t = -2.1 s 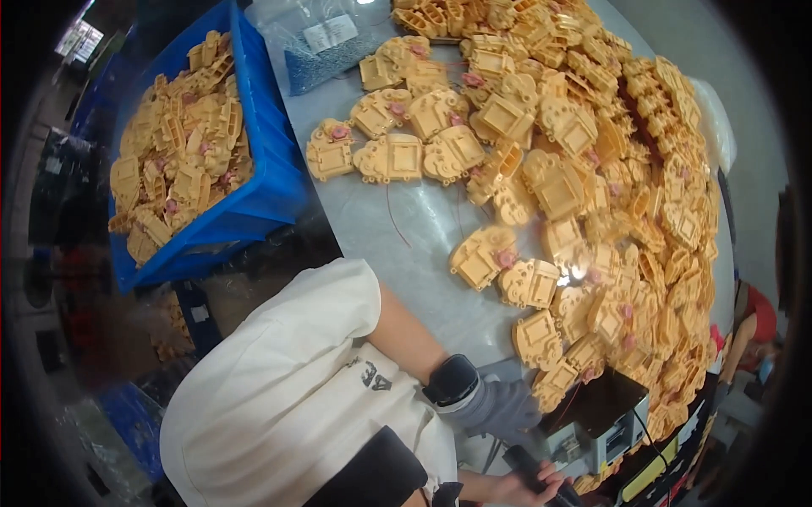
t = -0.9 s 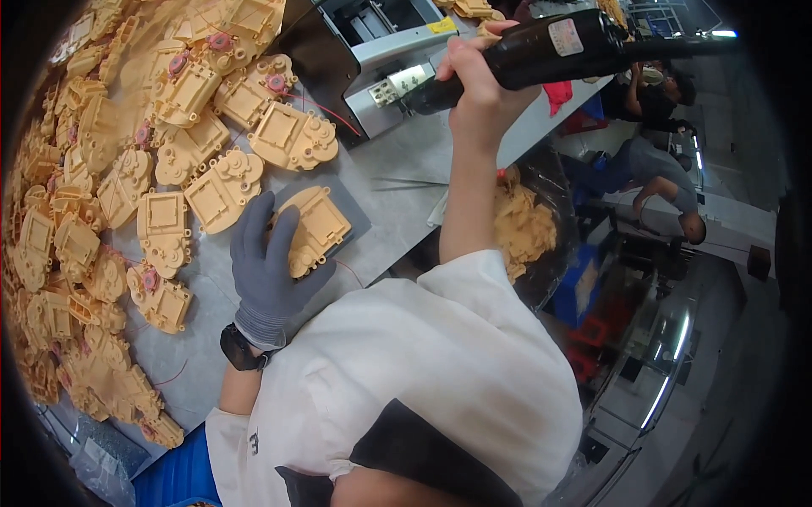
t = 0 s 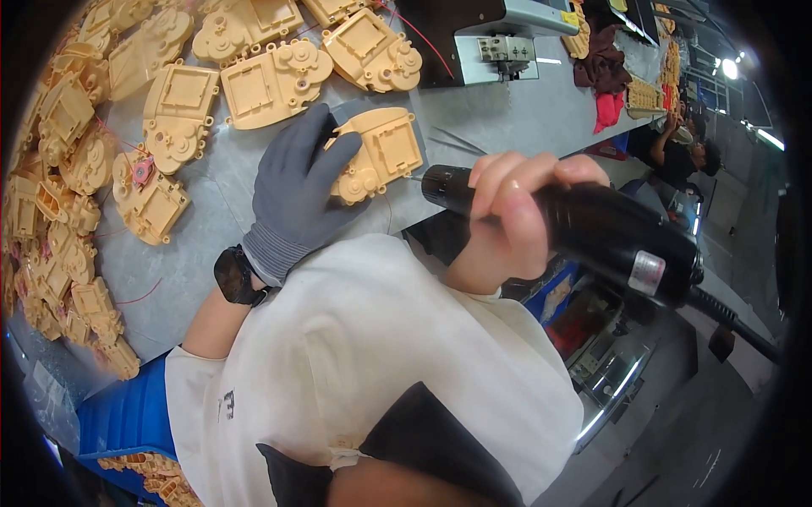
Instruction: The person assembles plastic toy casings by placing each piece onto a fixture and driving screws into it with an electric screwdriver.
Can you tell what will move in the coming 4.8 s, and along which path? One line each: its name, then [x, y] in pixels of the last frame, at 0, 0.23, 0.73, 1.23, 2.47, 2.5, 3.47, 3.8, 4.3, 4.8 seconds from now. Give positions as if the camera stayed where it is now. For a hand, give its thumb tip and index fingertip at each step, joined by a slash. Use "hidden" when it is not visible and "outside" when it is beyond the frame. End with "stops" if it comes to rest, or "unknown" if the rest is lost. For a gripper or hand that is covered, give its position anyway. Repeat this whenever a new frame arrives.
black electric screwdriver: [577, 226] [573, 226] [567, 221] [647, 148] [499, 278] [496, 279] [631, 148] [575, 187] [542, 111] [513, 111]
right hand: [511, 190]/[578, 163] [520, 210]/[579, 164] [475, 192]/[543, 173] [619, 105]/[657, 97] [387, 239]/[465, 209] [383, 238]/[460, 208] [593, 116]/[634, 97] [497, 161]/[589, 70] [437, 76]/[513, 4] [422, 88]/[477, 27]

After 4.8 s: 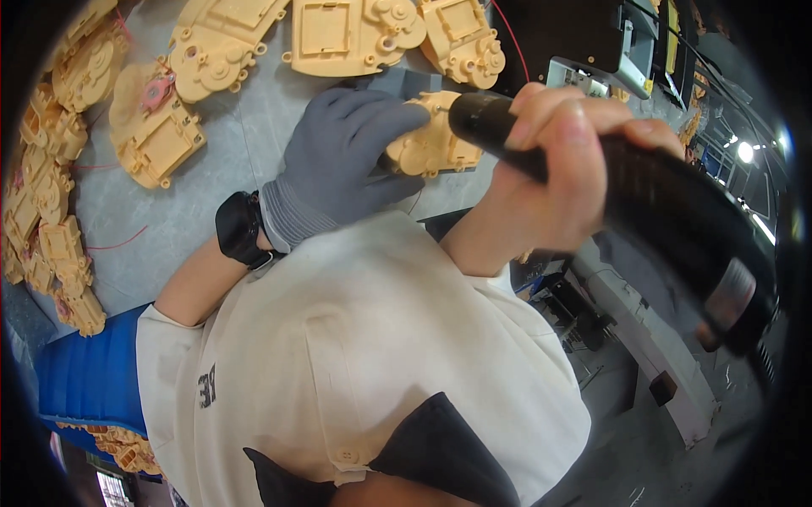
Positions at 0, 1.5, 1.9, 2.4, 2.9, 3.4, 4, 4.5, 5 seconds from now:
black electric screwdriver: [628, 193] [609, 235] [588, 215] [581, 210] [575, 210] [610, 310] [556, 397] [539, 372] [683, 194]
tan plastic toy casing: [156, 127] [159, 131] [189, 132] [390, 199] [454, 158] [458, 152] [422, 153] [415, 138] [415, 142]
left hand: [411, 183]/[419, 114] [161, 173]/[136, 122] [193, 158]/[185, 102] [365, 241]/[328, 117] [437, 126]/[457, 84] [420, 176]/[489, 126] [388, 185]/[445, 121] [395, 167]/[425, 99] [381, 172]/[421, 102]
right hand: [556, 129]/[627, 106] [622, 214]/[638, 209] [586, 191]/[610, 179] [574, 182]/[597, 176] [567, 185]/[589, 172] [598, 320]/[644, 314] [568, 428]/[588, 423] [631, 363]/[655, 357] [689, 163]/[703, 169]

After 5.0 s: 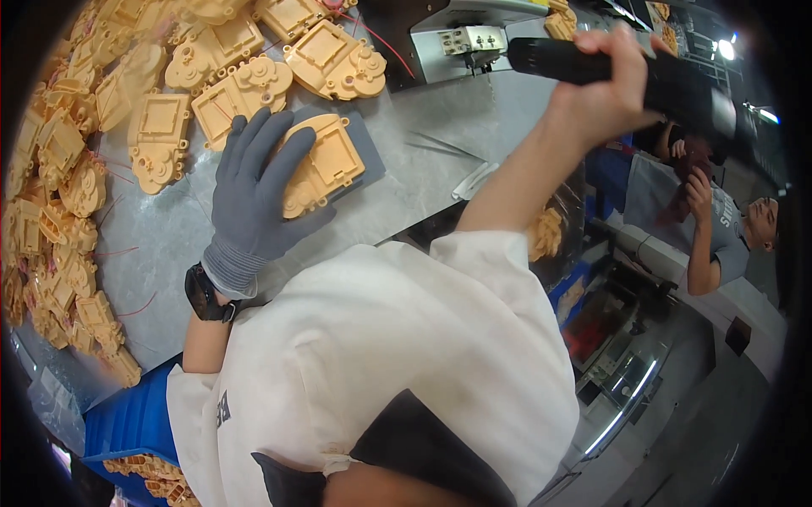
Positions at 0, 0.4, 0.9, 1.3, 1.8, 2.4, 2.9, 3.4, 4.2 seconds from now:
black electric screwdriver: [634, 79] [588, 197] [499, 235] [459, 225] [466, 222] [468, 232] [491, 207] [575, 211] [621, 156]
left hand: [316, 201]/[306, 128] [315, 195]/[310, 120] [325, 211]/[311, 143] [325, 211]/[308, 143] [322, 206]/[309, 147] [328, 200]/[312, 141] [323, 197]/[310, 139] [318, 195]/[303, 136] [305, 209]/[296, 134]
right hand: [615, 35]/[639, 35] [548, 167]/[615, 119] [421, 225]/[496, 151] [389, 227]/[442, 148] [404, 209]/[490, 133] [407, 202]/[489, 134] [402, 171]/[486, 95] [593, 183]/[629, 140] [592, 104]/[644, 93]

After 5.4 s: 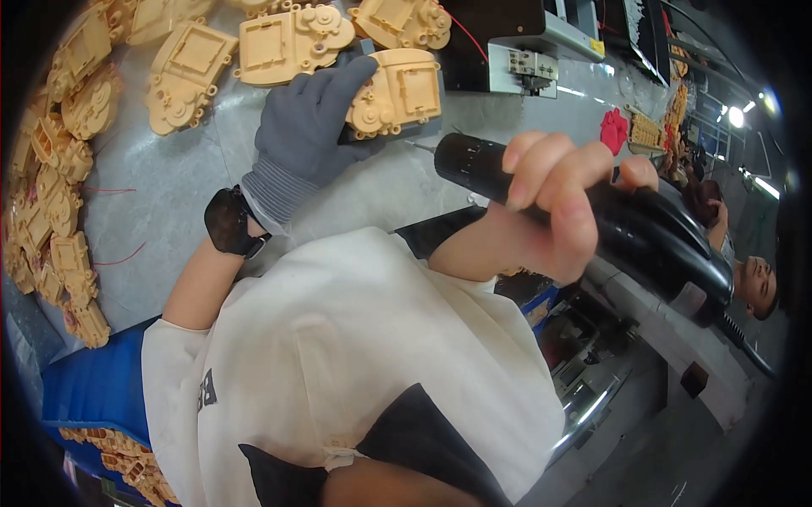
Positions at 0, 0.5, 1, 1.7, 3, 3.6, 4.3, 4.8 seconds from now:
black electric screwdriver: [596, 218] [561, 182] [528, 191] [664, 135] [608, 195] [563, 199] [561, 197] [555, 190]
left hand: [371, 135]/[369, 60] [357, 154]/[365, 75] [359, 153]/[367, 73] [366, 157]/[361, 79] [372, 158]/[364, 73] [359, 166]/[352, 140] stops
right hand: [572, 201]/[656, 153] [447, 141]/[554, 89] [452, 160]/[528, 95] [650, 101]/[678, 107] [611, 167]/[641, 169] [562, 198]/[652, 128] [566, 194]/[648, 129] [540, 190]/[641, 116]

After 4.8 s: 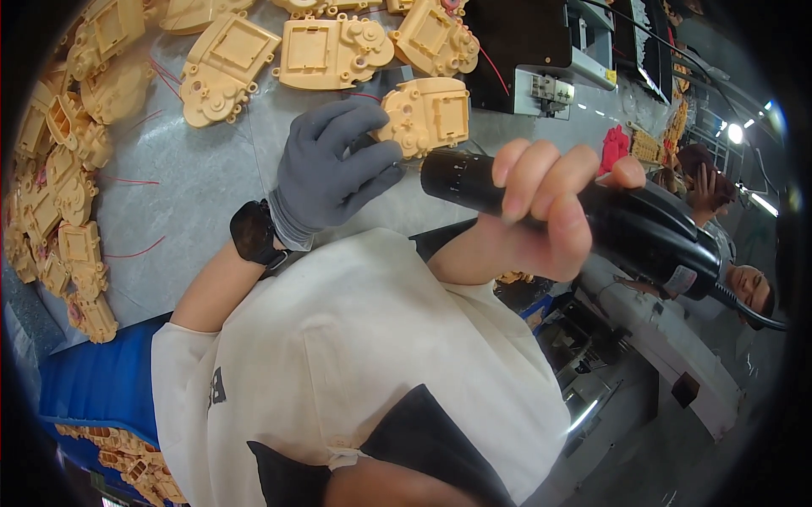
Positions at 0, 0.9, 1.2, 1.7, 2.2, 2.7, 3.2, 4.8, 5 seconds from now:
black electric screwdriver: [577, 213] [604, 130] [596, 116] [596, 100] [581, 105] [638, 238] [597, 197] [588, 197] [580, 184]
tan plastic toy casing: [424, 115] [421, 119] [420, 118] [420, 120] [420, 118] [457, 135] [352, 110] hidden hidden
tan plastic toy casing: [95, 319] [95, 319] [95, 319] [95, 319] [95, 319] [95, 319] [95, 319] [473, 137] [465, 140]
left hand: [391, 172]/[388, 152] [397, 166]/[398, 118] [397, 165]/[401, 116] [398, 167]/[405, 115] [401, 178]/[407, 107] [425, 139]/[385, 31] [337, 129]/[310, 71] [441, 157]/[454, 95] [455, 134]/[472, 78]
right hand: [566, 212]/[648, 157] [545, 74]/[617, 49] [535, 69]/[607, 35] [501, 49]/[572, 11] [526, 47]/[601, 52] [679, 259]/[691, 233] [629, 201]/[641, 178] [599, 184]/[611, 171] [588, 169]/[598, 157]

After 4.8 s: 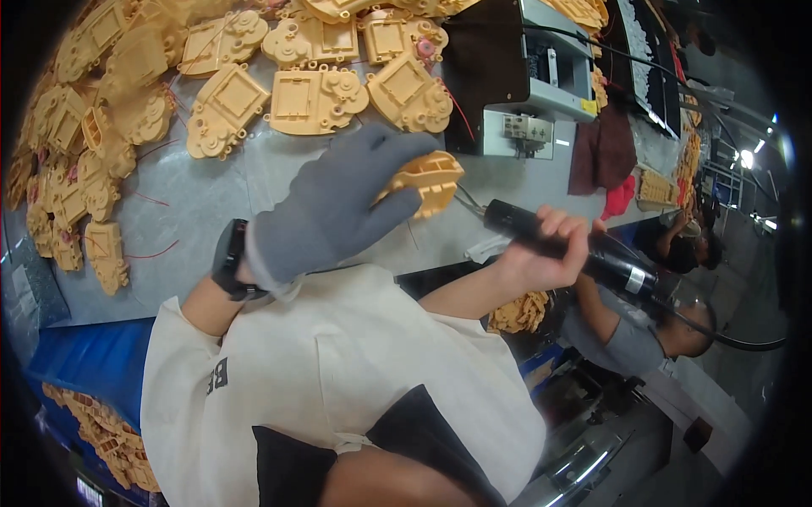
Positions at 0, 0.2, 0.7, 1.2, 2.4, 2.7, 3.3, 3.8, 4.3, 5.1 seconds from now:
black electric screwdriver: [571, 247] [567, 235] [577, 236] [577, 258] [568, 302] [556, 294] [543, 283] [544, 272] [542, 269] [587, 260]
tan plastic toy casing: [425, 184] [431, 189] [410, 196] [369, 172] [409, 185] [405, 190] [402, 186] [401, 186] [402, 186] [412, 185]
left hand: [404, 203]/[417, 145] [431, 183]/[445, 129] [412, 197]/[443, 172] [437, 275]/[475, 201] [375, 225]/[386, 161] [369, 228]/[385, 167] [373, 226]/[391, 161] stops
right hand: [582, 233]/[597, 219] [574, 219]/[588, 206] [587, 216]/[595, 209] [582, 238]/[601, 221] [518, 285]/[595, 247] [505, 266]/[582, 233] [504, 245]/[585, 235] [511, 241]/[583, 229] [504, 236]/[569, 213] [575, 222]/[624, 208]

